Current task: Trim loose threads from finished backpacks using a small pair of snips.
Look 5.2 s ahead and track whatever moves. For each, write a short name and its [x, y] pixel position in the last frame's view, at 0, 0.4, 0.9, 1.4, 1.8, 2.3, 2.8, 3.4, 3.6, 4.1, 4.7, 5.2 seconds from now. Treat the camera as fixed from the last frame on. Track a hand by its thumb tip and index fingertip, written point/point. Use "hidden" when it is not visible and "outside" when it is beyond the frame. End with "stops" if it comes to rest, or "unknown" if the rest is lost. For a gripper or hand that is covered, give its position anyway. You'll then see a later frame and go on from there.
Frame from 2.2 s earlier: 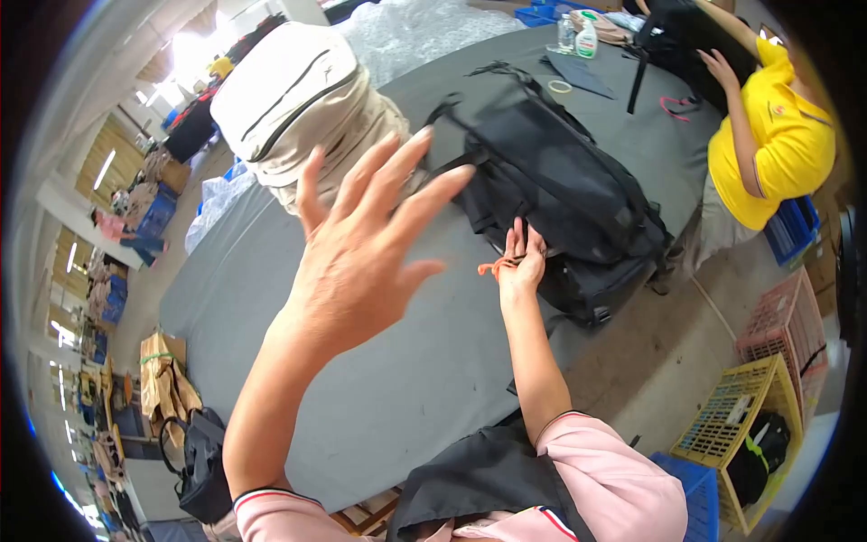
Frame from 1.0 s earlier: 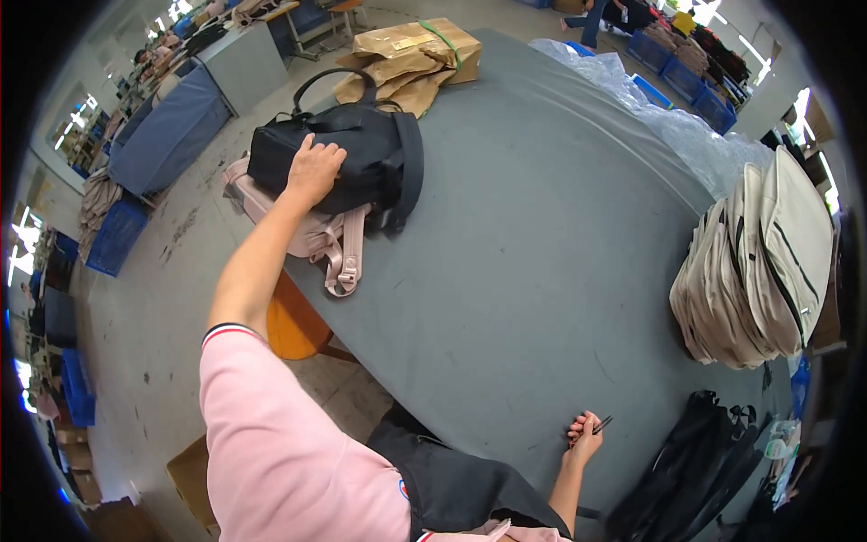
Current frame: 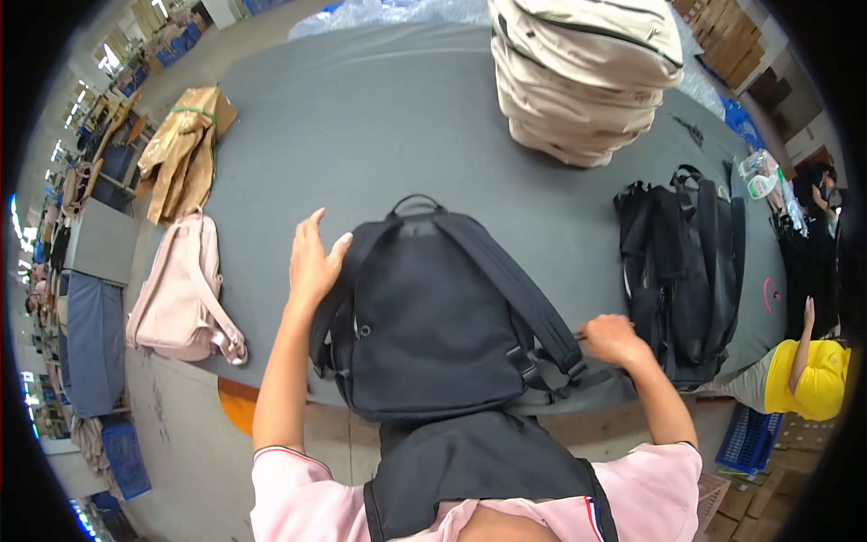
black backpack with top handle: [433, 314] [434, 321] [420, 319] [426, 309] [424, 301] [422, 299] stops
small snips with orange cord: [583, 335] [523, 217] [439, 204] [444, 203] [442, 219] [439, 212] [440, 205] [438, 208] [435, 204] [428, 206] [432, 190] [429, 209]
left hand: [340, 235]/[318, 212] [384, 315]/[372, 314] [395, 185]/[388, 186] [417, 211]/[422, 204] [415, 210]/[421, 200] [418, 206]/[420, 199] [401, 206]/[408, 202] [410, 200]/[414, 208] stops
right hand: [590, 340]/[588, 340] [508, 220]/[509, 233] [426, 225]/[426, 214] [433, 211]/[442, 199] [439, 223]/[442, 216] [439, 218]/[438, 210] [428, 217]/[427, 212] [426, 221]/[426, 217] [435, 211]/[432, 198] [438, 206]/[427, 199] [430, 199]/[426, 186] [441, 206]/[430, 203]

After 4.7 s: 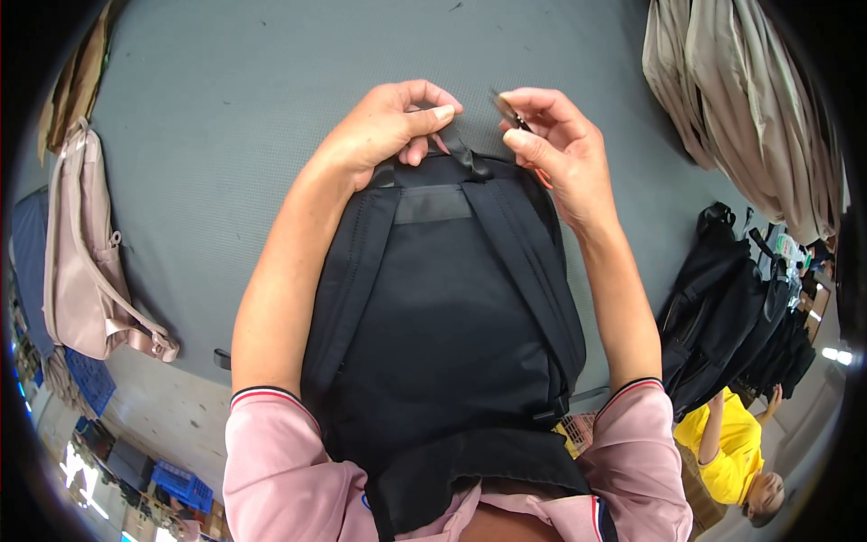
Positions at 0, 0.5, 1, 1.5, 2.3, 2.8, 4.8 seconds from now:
small snips with orange cord: [515, 118] [491, 150] [496, 152] [419, 94] [439, 138] [436, 136] [440, 104]
left hand: [458, 107]/[456, 112] [454, 111]/[454, 110] [453, 116]/[452, 109] [358, 146]/[357, 139] [397, 154]/[395, 119] [396, 153]/[392, 120] [418, 133]/[393, 125]
right hand: [506, 139]/[502, 101] [518, 151]/[500, 139] [513, 159]/[498, 139] [411, 114]/[401, 92] [456, 148]/[454, 129] [449, 143]/[448, 124] [438, 114]/[439, 94]

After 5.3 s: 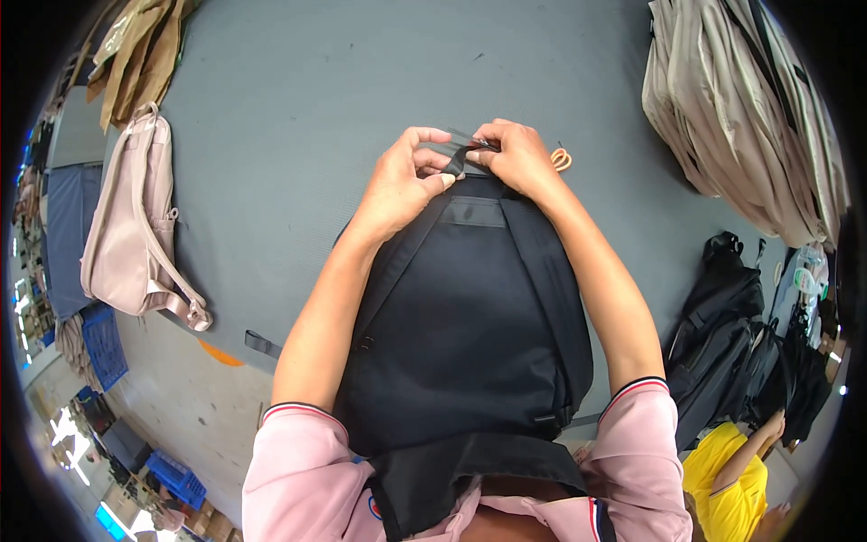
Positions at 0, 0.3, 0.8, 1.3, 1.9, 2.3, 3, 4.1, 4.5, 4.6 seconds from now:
small snips with orange cord: [480, 144] [476, 159] [503, 152] [580, 262] [542, 199] [543, 218] [532, 209] [528, 190] [534, 210] [523, 224]
left hand: [446, 178]/[446, 142] [443, 178]/[446, 133] [446, 168]/[448, 146] [386, 199]/[388, 182] [487, 189]/[506, 170] [491, 197]/[506, 188] [494, 195]/[495, 193] [488, 182]/[486, 183] [458, 154]/[467, 150] [475, 186]/[474, 170]
right hand: [473, 154]/[478, 143] [486, 171]/[484, 149] [505, 160]/[506, 144] [560, 258]/[566, 257] [519, 215]/[534, 199] [517, 228]/[536, 210] [535, 213]/[544, 206] [525, 203]/[533, 199] [522, 215]/[535, 200] [514, 234]/[527, 205]

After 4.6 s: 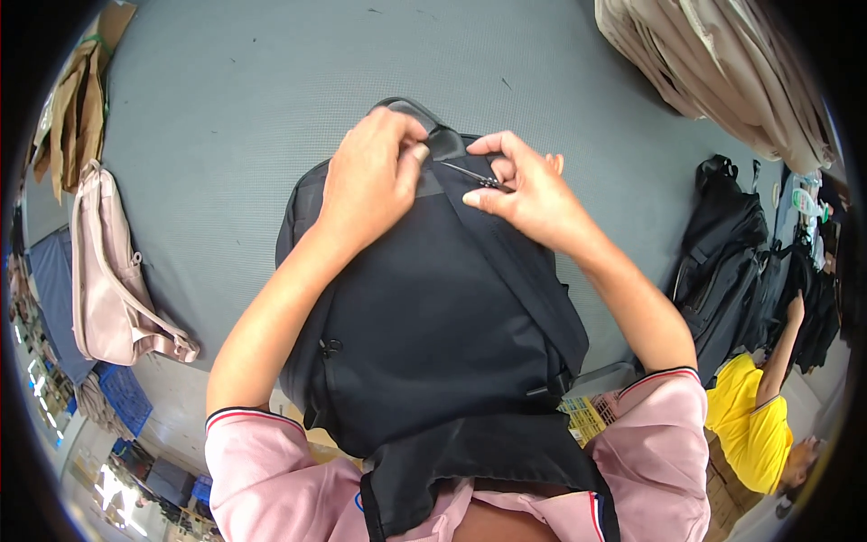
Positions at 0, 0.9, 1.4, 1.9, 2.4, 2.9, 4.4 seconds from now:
black backpack with top handle: [431, 287] [435, 300] [422, 298] [417, 290] [410, 297] stops
small snips with orange cord: [481, 179] [506, 189] [492, 173] [396, 158] [393, 151] [398, 198] [407, 207]
left hand: [414, 149]/[408, 132] [470, 220]/[464, 157] [453, 218]/[445, 155] [374, 227]/[376, 216] [374, 227]/[369, 203] [376, 230]/[371, 207] [381, 239]/[370, 218]
right hand: [472, 193]/[483, 157] [510, 196]/[525, 184] [505, 185]/[511, 171] [383, 176]/[389, 151] [376, 168]/[383, 144] [400, 209]/[401, 189] [407, 217]/[405, 198]

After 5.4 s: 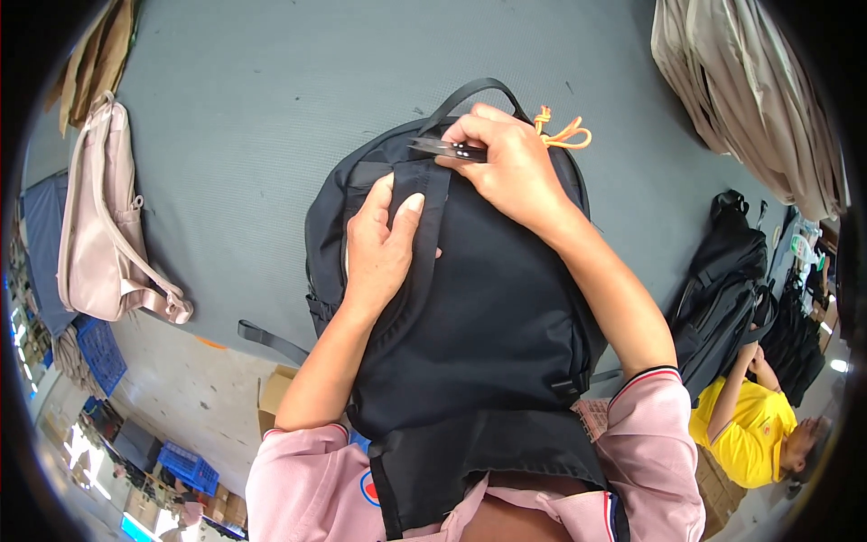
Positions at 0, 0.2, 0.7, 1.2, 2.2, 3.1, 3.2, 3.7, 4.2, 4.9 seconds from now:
black backpack with top handle: [454, 274] [454, 272] [458, 291] [532, 466] [486, 381] [504, 458] [508, 453] [503, 401] [513, 417] [513, 411]
small snips with orange cord: [452, 149] [457, 131] [610, 182] [728, 413] [641, 304] [559, 429] [598, 429] [582, 443] [561, 404] [556, 421]
left hand: [419, 193]/[423, 179] [419, 193]/[422, 177] [370, 323]/[372, 277] [161, 445]/[211, 373] [383, 383]/[392, 362] [512, 479]/[495, 481] [515, 472]/[502, 467] [512, 421]/[513, 416] [524, 435]/[526, 420] [524, 437]/[525, 419]
right hand: [449, 155]/[454, 141] [468, 134]/[464, 116] [593, 192]/[595, 195] [700, 412]/[695, 351] [610, 309]/[611, 296] [533, 446]/[507, 439] [561, 446]/[535, 435] [552, 455]/[562, 449] [552, 412]/[560, 398] [551, 424]/[566, 418]

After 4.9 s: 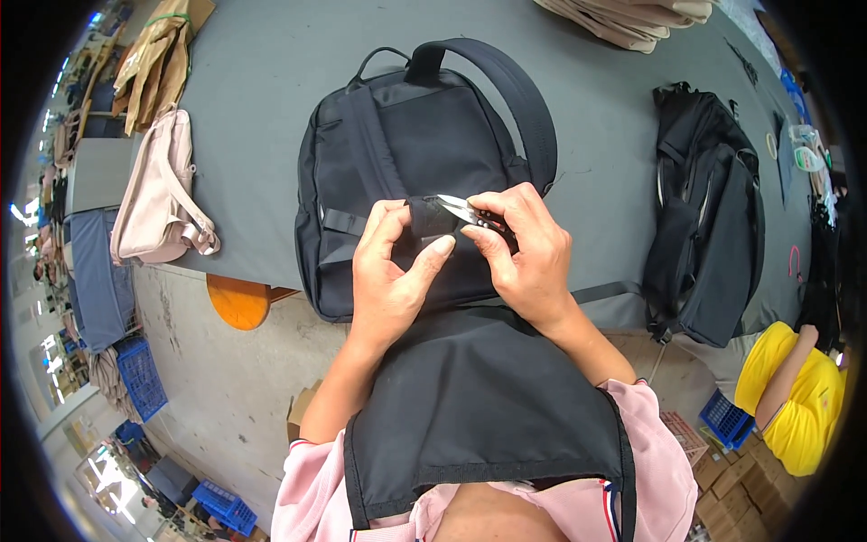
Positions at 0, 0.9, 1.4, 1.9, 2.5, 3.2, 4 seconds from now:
black backpack with top handle: [413, 192] [412, 191] [414, 191] [396, 199] [393, 207] [383, 204] [381, 203]
small snips with orange cord: [471, 214] [473, 220] [488, 217] [489, 241] [411, 207] [425, 208] [448, 216]
left hand: [447, 244]/[437, 214] [452, 245]/[437, 217] [449, 244]/[436, 218] [375, 251]/[376, 231] [434, 290]/[372, 253] [404, 258]/[389, 241] [351, 215]/[394, 221]
right hand: [472, 224]/[478, 203] [474, 225]/[479, 206] [474, 226]/[480, 203] [443, 236]/[455, 225] [388, 241]/[382, 223] [404, 209]/[396, 197] [448, 232]/[439, 201]

